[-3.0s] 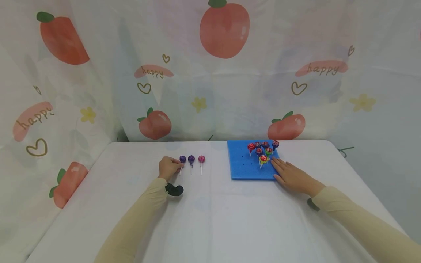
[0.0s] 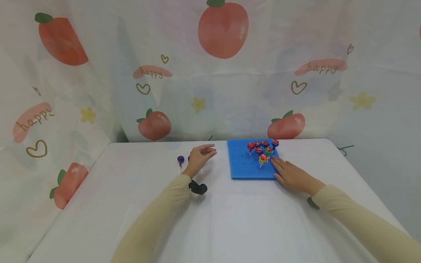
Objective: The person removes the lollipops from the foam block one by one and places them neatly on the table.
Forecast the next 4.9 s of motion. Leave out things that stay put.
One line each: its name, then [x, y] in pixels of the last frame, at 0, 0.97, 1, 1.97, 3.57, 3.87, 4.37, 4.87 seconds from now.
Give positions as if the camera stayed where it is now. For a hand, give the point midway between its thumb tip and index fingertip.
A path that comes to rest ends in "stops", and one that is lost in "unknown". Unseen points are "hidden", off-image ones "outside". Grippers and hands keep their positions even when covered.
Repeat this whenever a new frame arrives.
red lollipop: [251, 146] [251, 146] [251, 146] [251, 146] [250, 145] [250, 144] [247, 145] [241, 143]
left hand: [223, 148] [244, 146] [245, 146] [256, 148] [258, 147] [259, 146] [257, 146] [249, 146]

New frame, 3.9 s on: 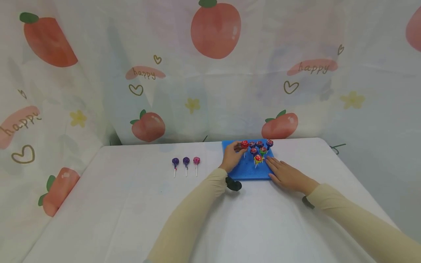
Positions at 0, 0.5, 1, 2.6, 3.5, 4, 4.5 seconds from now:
red lollipop: [245, 144] [242, 145] [236, 144] [197, 142] [174, 148] [167, 153] [165, 157]
left hand: [253, 146] [251, 146] [244, 146] [207, 146] [185, 153] [177, 159] [174, 163]

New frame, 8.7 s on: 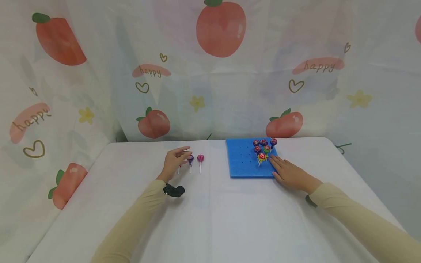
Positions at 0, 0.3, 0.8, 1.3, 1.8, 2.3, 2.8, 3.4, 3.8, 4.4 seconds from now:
left hand: [198, 150] [207, 150] [221, 149] [238, 149] [251, 153] [260, 156] [266, 158] [268, 158] stops

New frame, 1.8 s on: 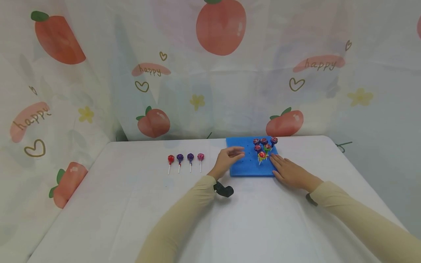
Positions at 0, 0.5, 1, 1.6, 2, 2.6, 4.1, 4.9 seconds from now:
yellow lollipop: [262, 156] [262, 156] [262, 156] [263, 155] [264, 155] [263, 156] [252, 149] [233, 144]
left hand: [251, 152] [260, 154] [266, 157] [268, 157] [269, 157] [270, 158] [263, 152] [243, 148]

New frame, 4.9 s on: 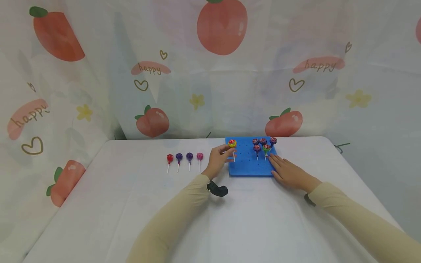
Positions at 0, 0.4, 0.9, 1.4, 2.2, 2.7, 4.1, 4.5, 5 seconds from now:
yellow lollipop: [232, 144] [222, 144] [210, 146] [194, 148] [168, 148] [161, 152] [160, 158] stops
left hand: [242, 148] [232, 149] [220, 150] [204, 152] [179, 153] [170, 157] [167, 164] stops

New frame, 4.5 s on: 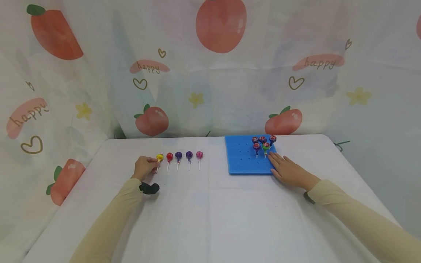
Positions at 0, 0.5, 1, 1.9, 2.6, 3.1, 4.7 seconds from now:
left hand: [166, 163] [165, 164] [165, 164] [167, 163] [164, 160] [163, 151] [218, 146]

